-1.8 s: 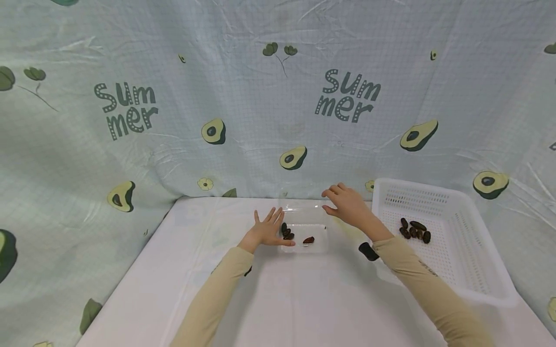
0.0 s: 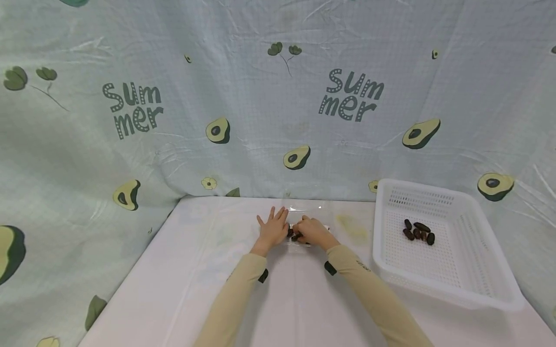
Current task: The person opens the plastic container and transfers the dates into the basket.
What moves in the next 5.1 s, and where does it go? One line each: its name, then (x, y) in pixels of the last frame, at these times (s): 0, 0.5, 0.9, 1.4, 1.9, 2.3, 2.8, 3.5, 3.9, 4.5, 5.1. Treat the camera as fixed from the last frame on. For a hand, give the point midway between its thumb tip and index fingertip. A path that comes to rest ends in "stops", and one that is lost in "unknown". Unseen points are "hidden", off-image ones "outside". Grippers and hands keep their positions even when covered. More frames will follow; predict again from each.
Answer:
dark brown date: (295, 236) (298, 234) (302, 227) (315, 208) (362, 204) (403, 204) (428, 206) (428, 218) (424, 227) hidden hidden
right hand: (294, 238) (294, 236) (301, 226) (314, 206) (361, 203) (400, 205) (427, 207) (426, 220) (425, 221) (414, 216) (382, 207)

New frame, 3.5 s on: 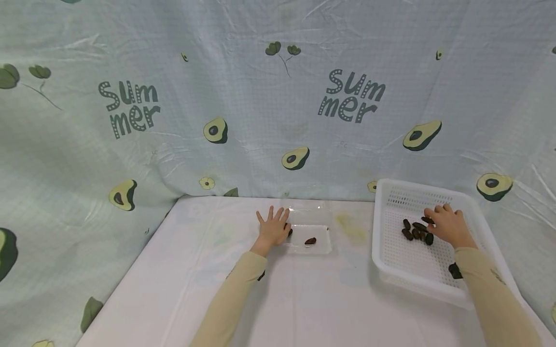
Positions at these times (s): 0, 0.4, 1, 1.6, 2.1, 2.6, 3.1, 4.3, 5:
right hand: (426, 222) (424, 223) (414, 218) (382, 209) (345, 198) (310, 208) (301, 230) (305, 241) (305, 235)

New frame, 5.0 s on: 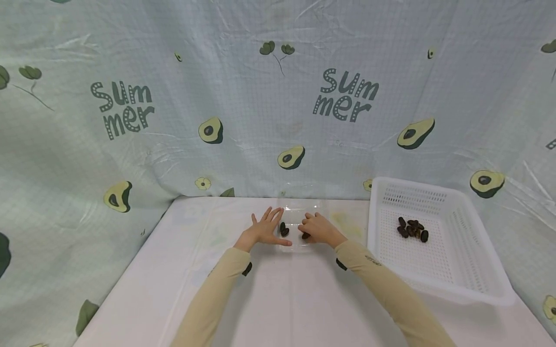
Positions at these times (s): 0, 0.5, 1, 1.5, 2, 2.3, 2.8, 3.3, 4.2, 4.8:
reddish-brown date: (306, 235) (309, 219) (347, 205) (400, 204) (430, 198) (429, 202) (424, 212) (425, 214) (431, 217) (435, 220)
right hand: (302, 235) (307, 219) (344, 206) (397, 206) (427, 199) (427, 204) (423, 213) (423, 214) (413, 208) (368, 193)

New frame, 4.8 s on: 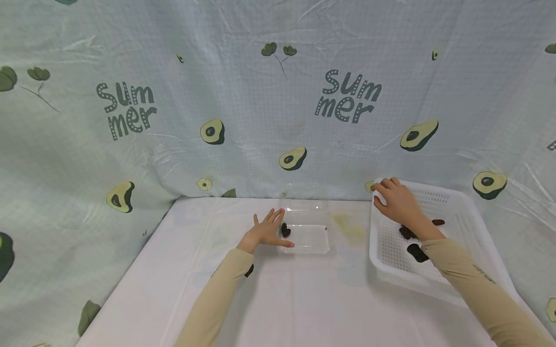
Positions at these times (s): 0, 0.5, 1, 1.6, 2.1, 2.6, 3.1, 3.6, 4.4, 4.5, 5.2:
dark brown date: (287, 232) (287, 232) (287, 232) (287, 232) (288, 233) (294, 235) (297, 229) (309, 216) (377, 200) (387, 198) (429, 198)
right hand: (370, 194) (325, 189) (299, 203) (286, 231) (285, 237) (288, 239) (293, 231) (305, 218) (372, 202) (381, 200) (423, 199)

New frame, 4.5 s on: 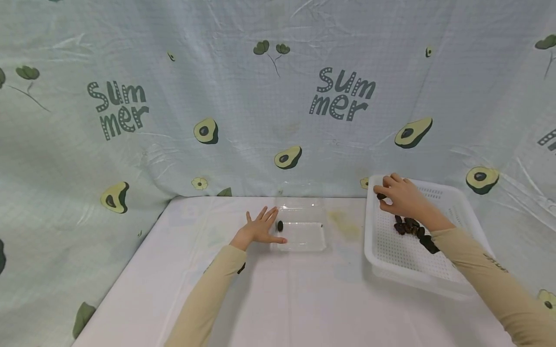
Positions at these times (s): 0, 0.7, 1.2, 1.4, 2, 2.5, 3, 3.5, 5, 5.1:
dark brown date: (381, 196) (423, 195) (425, 211) (425, 217) (424, 217) (427, 219) (429, 220) stops
right hand: (376, 198) (417, 197) (421, 212) (422, 218) (420, 219) (418, 214) (399, 208) (368, 201) (282, 227) (281, 228)

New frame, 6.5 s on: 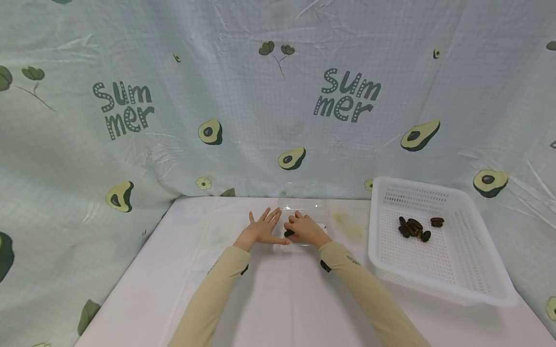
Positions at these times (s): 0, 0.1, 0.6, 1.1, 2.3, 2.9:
dark brown date: (288, 233) (289, 233) (296, 227) (310, 218) (413, 200) (431, 207)
right hand: (285, 235) (286, 235) (293, 228) (308, 220) (408, 202) (425, 208)

